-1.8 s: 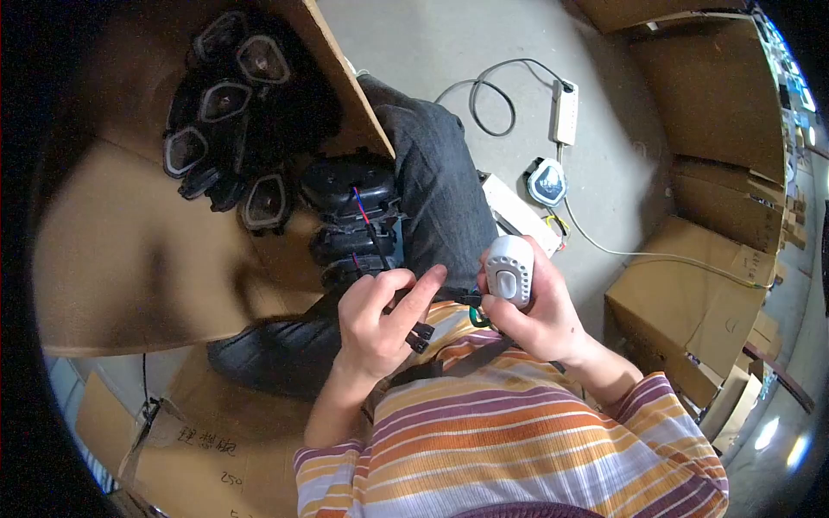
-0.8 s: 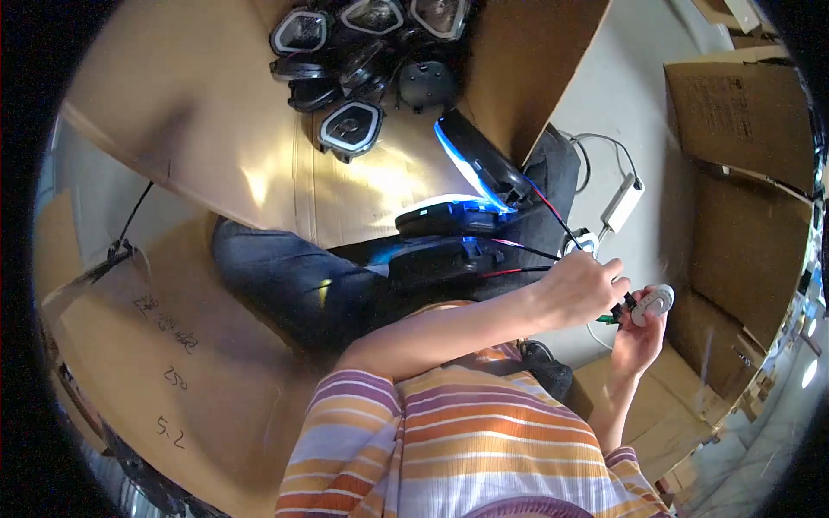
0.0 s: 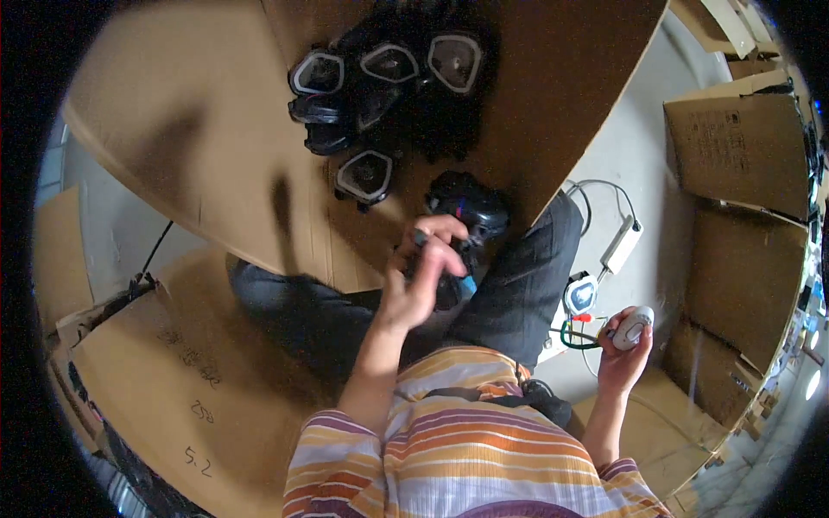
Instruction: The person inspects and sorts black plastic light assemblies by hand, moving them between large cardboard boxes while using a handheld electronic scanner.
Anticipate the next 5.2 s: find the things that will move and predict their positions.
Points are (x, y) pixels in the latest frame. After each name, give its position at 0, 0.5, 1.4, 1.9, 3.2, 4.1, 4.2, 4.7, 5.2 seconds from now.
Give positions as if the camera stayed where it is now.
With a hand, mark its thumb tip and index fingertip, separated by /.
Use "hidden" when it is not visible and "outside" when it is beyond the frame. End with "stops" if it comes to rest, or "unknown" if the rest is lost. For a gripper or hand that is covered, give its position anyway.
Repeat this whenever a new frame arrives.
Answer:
white handheld tester switch: (632, 328) (611, 301) (590, 293) (569, 298) (564, 339) (580, 318) (593, 310) (581, 286) (578, 267)
bunch of black wired lights: (460, 227) (418, 221) (420, 204) (421, 176) (488, 236) (470, 227) (484, 214) (409, 157) (370, 177)
left hand: (439, 248)/(451, 262) (412, 109)/(411, 111) (448, 136)/(452, 118) (491, 227)/(490, 221) (505, 359)/(517, 351) (489, 335)/(508, 311) (454, 275)/(462, 265) (427, 160)/(431, 177) (463, 131)/(460, 131)
right hand: (649, 323)/(629, 315) (626, 294)/(604, 293) (577, 302)/(578, 287) (553, 317)/(558, 288) (560, 364)/(558, 321) (575, 327)/(571, 305) (590, 316)/(581, 300) (578, 293)/(570, 280) (576, 268)/(565, 265)

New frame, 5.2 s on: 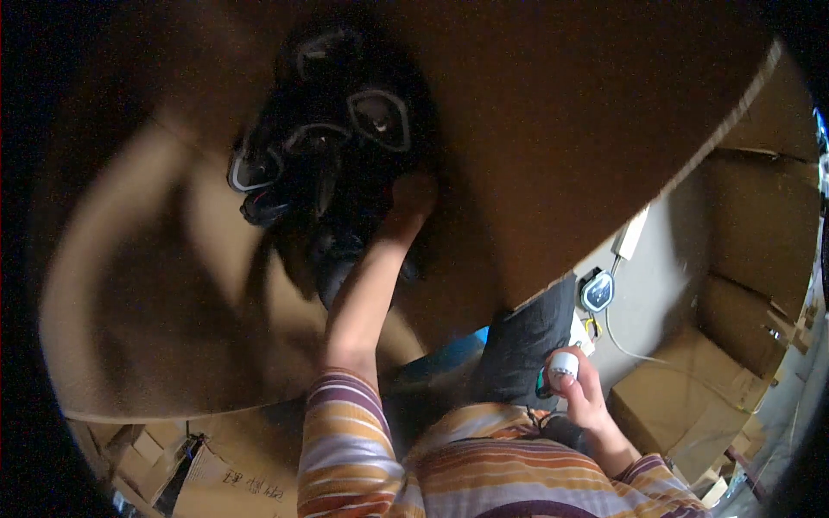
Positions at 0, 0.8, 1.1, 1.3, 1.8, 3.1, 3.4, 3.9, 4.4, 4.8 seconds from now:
white handheld tester switch: (563, 369) (556, 361) (549, 377) (547, 392) (559, 423) (563, 460) (568, 454) (563, 448) (559, 437) (559, 431)
bunch of black wired lights: (347, 265) (377, 268) (349, 267) (388, 281) (427, 361) (470, 397) (474, 402) (480, 395) (460, 378) (455, 371)
left hand: (427, 180)/(425, 179) (403, 211)/(404, 196) (418, 266)/(412, 262) (443, 304)/(434, 302) (489, 407)/(509, 399) (502, 457)/(523, 438) (499, 442)/(512, 436) (491, 437)/(504, 431) (500, 454)/(507, 437) (501, 456)/(507, 436)
right hand: (559, 377)/(551, 363) (551, 368)/(544, 359) (543, 386)/(540, 372) (541, 403)/(537, 386) (547, 440)/(546, 418) (547, 475)/(552, 456) (548, 474)/(555, 451) (545, 463)/(554, 445) (550, 453)/(553, 430) (555, 439)/(551, 426)

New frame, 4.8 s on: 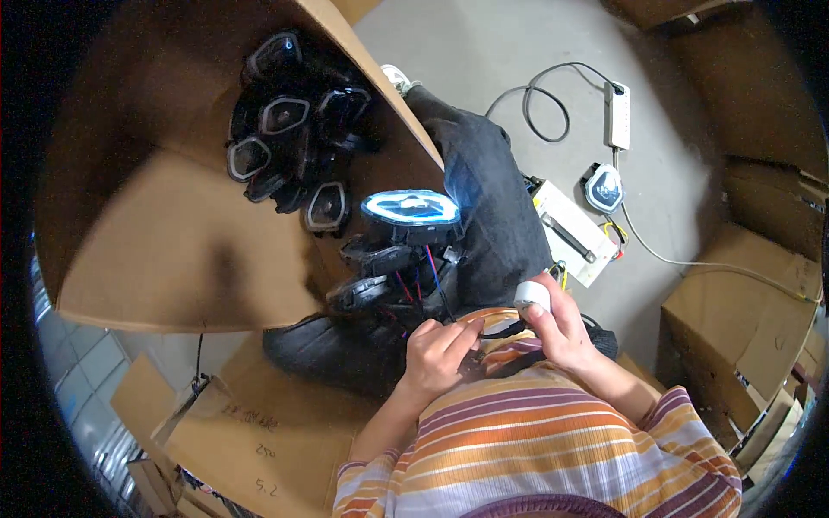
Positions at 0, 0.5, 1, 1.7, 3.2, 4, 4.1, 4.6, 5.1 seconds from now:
white handheld tester switch: (532, 299) (572, 257) (537, 239) (476, 245) (551, 266) (529, 251) (530, 251) (537, 252) (570, 242)
bunch of black wired lights: (395, 246) (345, 293) outside outside hidden hidden hidden hidden hidden
bunch of black wired lights: (326, 207) (326, 207) (326, 207) (326, 207) (330, 204) (353, 221) (350, 218) (396, 211) (421, 217)
left hand: (483, 353)/(478, 321) (408, 317)/(405, 297) unknown
right hand: (527, 308)/(523, 295) (571, 273)/(571, 241) (543, 252)/(530, 224) (483, 264)/(470, 223) (545, 289)/(537, 258) (521, 275)/(515, 241) (525, 272)/(519, 242) (534, 275)/(524, 244) (553, 271)/(545, 247)

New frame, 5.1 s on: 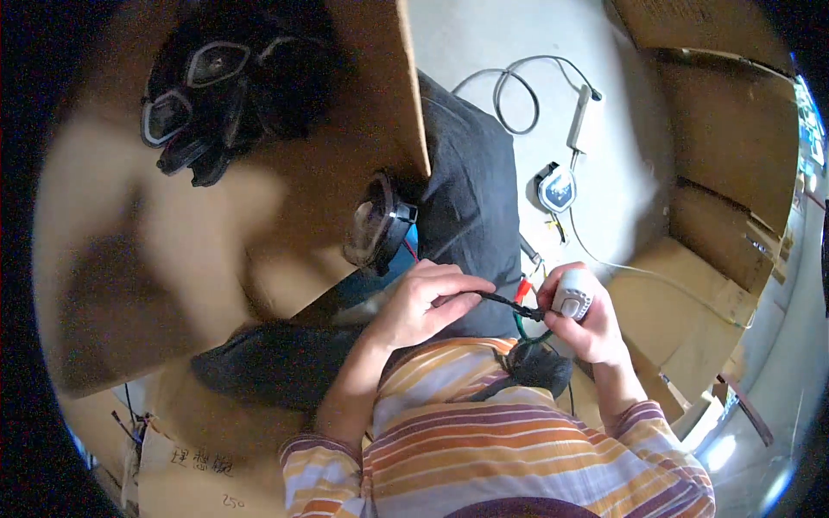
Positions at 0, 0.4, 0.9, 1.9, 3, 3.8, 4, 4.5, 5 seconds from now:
white handheld tester switch: (573, 295) (584, 299) (558, 300) (561, 270) (515, 268) (549, 301) (560, 312) (540, 326) (539, 330)
bunch of black wired lights: (378, 223) (382, 226) (373, 221) (316, 220) (258, 168) (358, 220) (372, 234) (379, 240) (374, 243)
left hand: (476, 300)/(484, 292) (480, 305)/(477, 305) (478, 307)/(476, 310) (298, 244)/(305, 239) (306, 133)/(301, 118) (464, 315)/(484, 285) (482, 336)/(498, 316) (478, 355)/(474, 349) (479, 361)/(470, 353)
right hand: (550, 323)/(544, 297) (558, 326)/(556, 297) (547, 319)/(544, 289) (548, 280)/(552, 248) (506, 289)/(504, 253) (523, 326)/(521, 286) (533, 342)/(530, 303) (525, 354)/(518, 320) (526, 349)/(522, 313)

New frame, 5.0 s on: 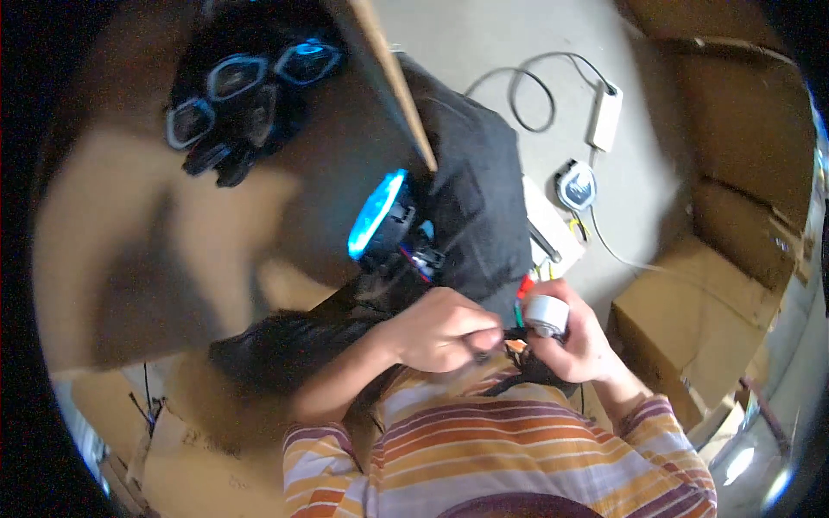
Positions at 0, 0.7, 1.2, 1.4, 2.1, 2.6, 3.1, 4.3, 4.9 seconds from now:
white handheld tester switch: (547, 316) (557, 300) (560, 257) (556, 244) (537, 214) (528, 232) (531, 248) (562, 302) (592, 308)
bunch of black wired lights: (391, 233) (380, 242) (240, 198) (223, 182) (280, 199) (254, 190) (255, 159) (348, 226) (409, 228)
left hand: (487, 346)/(479, 338) (504, 347)/(497, 339) (176, 312)/(199, 275) (271, 172)/(279, 162) (329, 103)/(325, 102) (327, 142)/(319, 134) (294, 153)/(303, 150) (256, 284)/(248, 243) (486, 326)/(523, 288)
right hand: (534, 335)/(529, 298) (558, 309)/(541, 291) (558, 263)/(545, 252) (553, 250)/(542, 243) (531, 211)/(532, 213) (518, 252)/(519, 227) (524, 275)/(519, 236) (548, 331)/(541, 300) (562, 341)/(563, 298)

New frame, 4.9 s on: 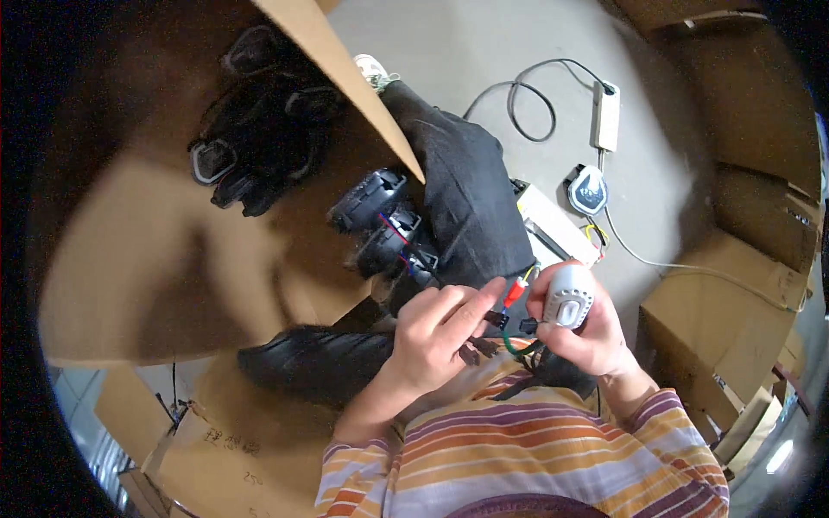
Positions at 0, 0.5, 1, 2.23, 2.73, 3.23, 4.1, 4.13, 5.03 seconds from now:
white handheld tester switch: (569, 298) (554, 298) (543, 299) (579, 263) (569, 238) (558, 237) (557, 261) (559, 264) (563, 304)
bunch of black wired lights: (389, 236) (398, 236) (401, 224) (328, 241) (272, 212) (376, 201) (284, 196) (285, 196) (368, 249)
left hand: (469, 323)/(496, 283) (477, 318)/(495, 283) (481, 313)/(496, 281) (266, 289)/(301, 278) (332, 156)/(330, 153) (367, 122)/(367, 124) (303, 212)/(318, 207) (305, 217)/(320, 208) (479, 340)/(495, 312)
right hand: (541, 333)/(536, 289) (526, 332)/(531, 293) (522, 327)/(524, 292) (592, 254)/(568, 251) (578, 226)/(558, 234) (565, 222)/(552, 234) (541, 293)/(540, 263) (544, 296)/(541, 265) (537, 343)/(528, 305)

